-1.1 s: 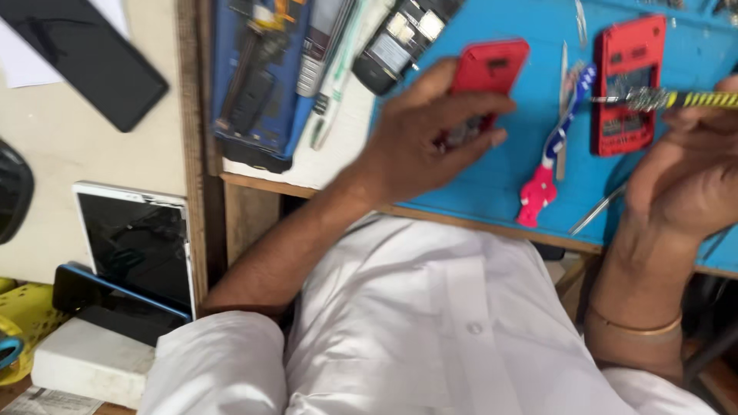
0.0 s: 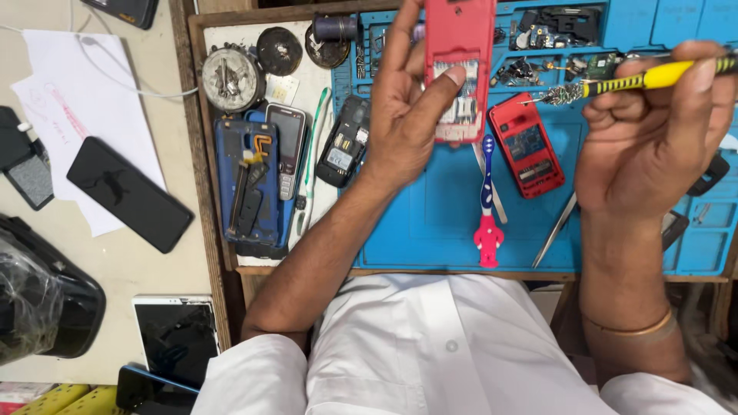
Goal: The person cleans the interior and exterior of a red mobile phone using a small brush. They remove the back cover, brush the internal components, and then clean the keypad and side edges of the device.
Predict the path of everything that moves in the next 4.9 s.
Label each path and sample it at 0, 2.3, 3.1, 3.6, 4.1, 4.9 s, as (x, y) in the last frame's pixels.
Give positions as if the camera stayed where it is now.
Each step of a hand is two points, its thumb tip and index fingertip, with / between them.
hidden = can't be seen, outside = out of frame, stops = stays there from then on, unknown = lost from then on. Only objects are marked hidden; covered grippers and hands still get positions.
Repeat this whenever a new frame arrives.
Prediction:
red mobile phone with open back: (458, 63) (407, 153) (419, 137) (415, 140) (402, 151) (403, 152)
yellow and black screwdriver: (652, 77) hidden (463, 126) hidden hidden hidden
left hand: (459, 72)/outside (422, 204)/(391, 126) (403, 165)/(378, 125) (400, 168)/(383, 127) (390, 186)/(378, 139) (391, 183)/(382, 144)
right hand: (699, 89)/(670, 75) (545, 126)/(532, 107) (535, 126)/(527, 114) unknown

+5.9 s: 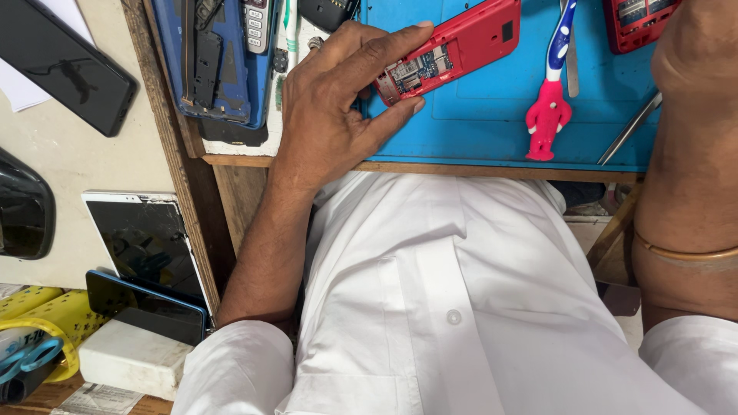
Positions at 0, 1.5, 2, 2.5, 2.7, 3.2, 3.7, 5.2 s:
left hand: (422, 101)/(418, 39) (412, 102)/(414, 25) (413, 104)/(420, 26) (471, 110)/(454, 20) (501, 75)/(486, 10) (488, 59)/(467, 54) (477, 57)/(467, 52) (467, 73)/(451, 35)

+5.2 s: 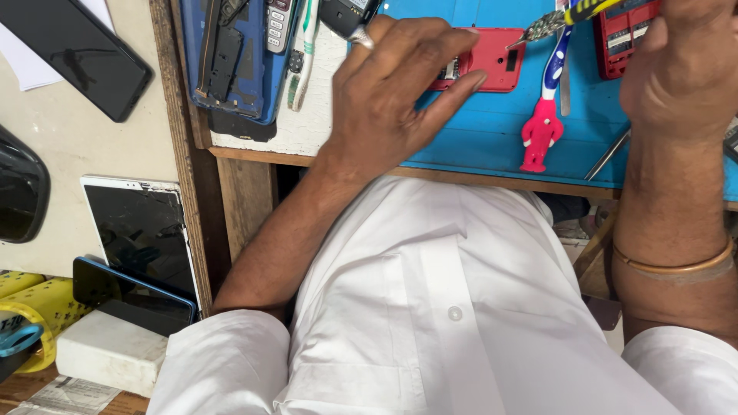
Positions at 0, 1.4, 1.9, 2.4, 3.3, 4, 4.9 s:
red mobile phone with open back: (464, 60) (400, 220) (415, 186) (474, 56) (489, 63) (492, 77) (496, 71)
yellow and black screwdriver: (590, 7) (495, 169) (506, 149) outside outside outside outside
left hand: (473, 81)/(463, 44) (428, 253)/(400, 206) (424, 238)/(420, 214) (460, 137)/(456, 110) (474, 124)/(440, 107) (465, 123)/(446, 108) (474, 94)/(470, 82)
right hand: (652, 13)/outside (495, 160)/(502, 148) (513, 135)/(523, 121) outside outside outside outside

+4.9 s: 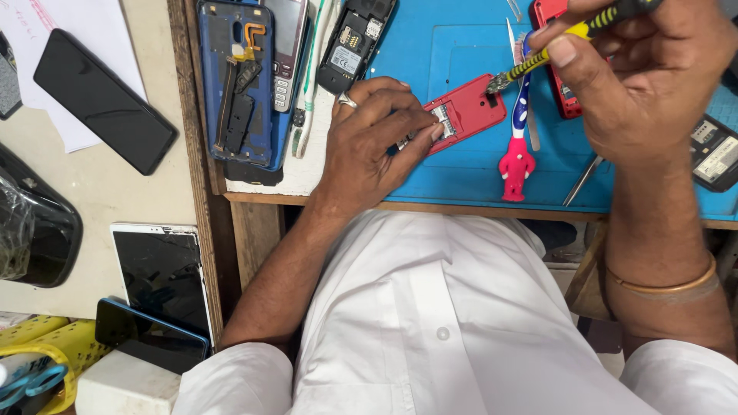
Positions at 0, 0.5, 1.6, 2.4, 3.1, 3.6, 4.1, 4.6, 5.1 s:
yellow and black screwdriver: (567, 37) (527, 75) (608, 34) (564, 57) (588, 62) (552, 88) stops
left hand: (436, 133)/(432, 123) (436, 132)/(431, 124) (448, 159)/(440, 162) (445, 152)/(441, 146) (435, 133)/(430, 125) (442, 143)/(433, 130) stops
right hand: (560, 34)/(581, 17) (503, 80)/(541, 56) (614, 24)/(627, 43) (560, 58)/(577, 48) (579, 76)/(598, 58) (543, 107)/(560, 87) (546, 98)/(564, 79) (555, 89)/(572, 69) (555, 88)/(571, 68)

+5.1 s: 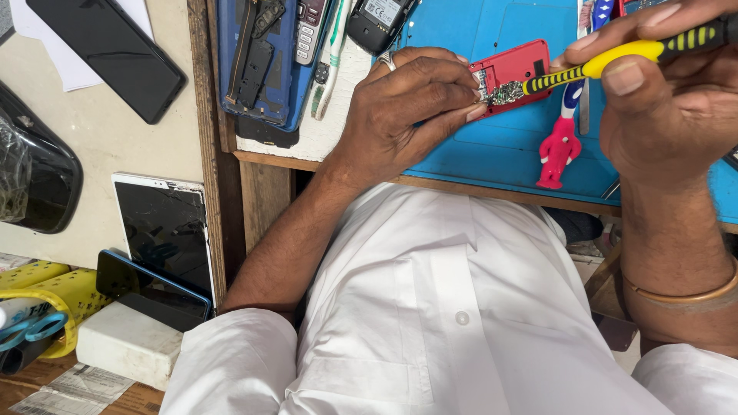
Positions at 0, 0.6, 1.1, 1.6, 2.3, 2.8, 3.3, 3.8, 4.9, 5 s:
yellow and black screwdriver: (615, 60) (624, 58) (633, 58) (633, 61) (635, 62) (624, 72) (642, 53) (624, 64) (624, 47) (626, 46)
left hand: (478, 117)/(471, 107) (477, 114)/(479, 101) (475, 116)/(477, 103) (473, 116)/(478, 103) (476, 116)/(479, 103) (475, 115)/(478, 102) (484, 130)/(476, 96) (474, 115)/(474, 101) (476, 116)/(475, 92) (476, 115)/(471, 84)
right hand: (621, 63)/(643, 42) (625, 66)/(647, 44) (633, 66)/(658, 45) (630, 70)/(657, 46) (631, 76)/(662, 50) (625, 80)/(662, 55) (653, 54)/(673, 33) (630, 67)/(653, 42) (618, 72)/(636, 48) (620, 73)/(637, 49)

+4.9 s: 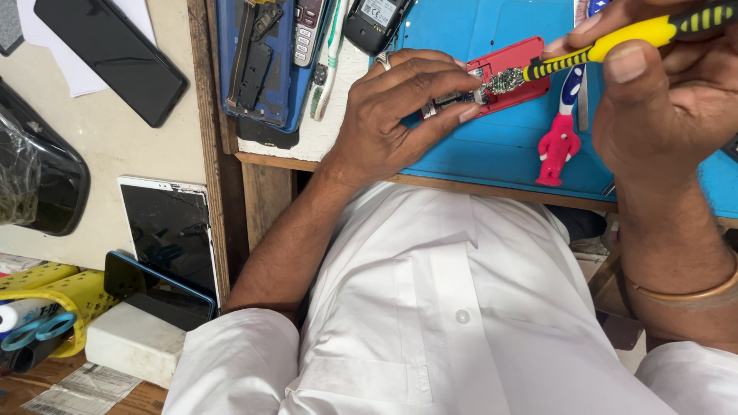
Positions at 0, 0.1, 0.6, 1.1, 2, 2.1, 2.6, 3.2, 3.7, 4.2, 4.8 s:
red mobile phone with open back: (484, 83) (484, 83) (484, 83) (484, 82) (490, 86) (489, 86) (477, 86) (480, 106) (476, 109) (481, 108) (486, 101)
yellow and black screwdriver: (620, 41) (622, 41) (617, 46) (614, 51) (635, 32) (637, 27) (715, 66) (588, 88) (536, 100) (542, 104) (561, 101)
left hand: (473, 115)/(471, 90) (473, 113)/(467, 83) (471, 109)/(465, 95) (471, 112)/(466, 100) (490, 140)/(482, 71) (488, 133)/(482, 58) (468, 124)/(479, 60) (497, 138)/(493, 96) (489, 125)/(490, 104) (491, 123)/(495, 107) (495, 127)/(495, 111)
right hand: (615, 67)/(633, 43) (616, 68)/(634, 43) (615, 68)/(629, 43) (615, 67)/(628, 45) (653, 49)/(656, 30) (663, 45)/(666, 26) (710, 75)/(713, 60) (623, 95)/(629, 80) (599, 108)/(604, 93) stops

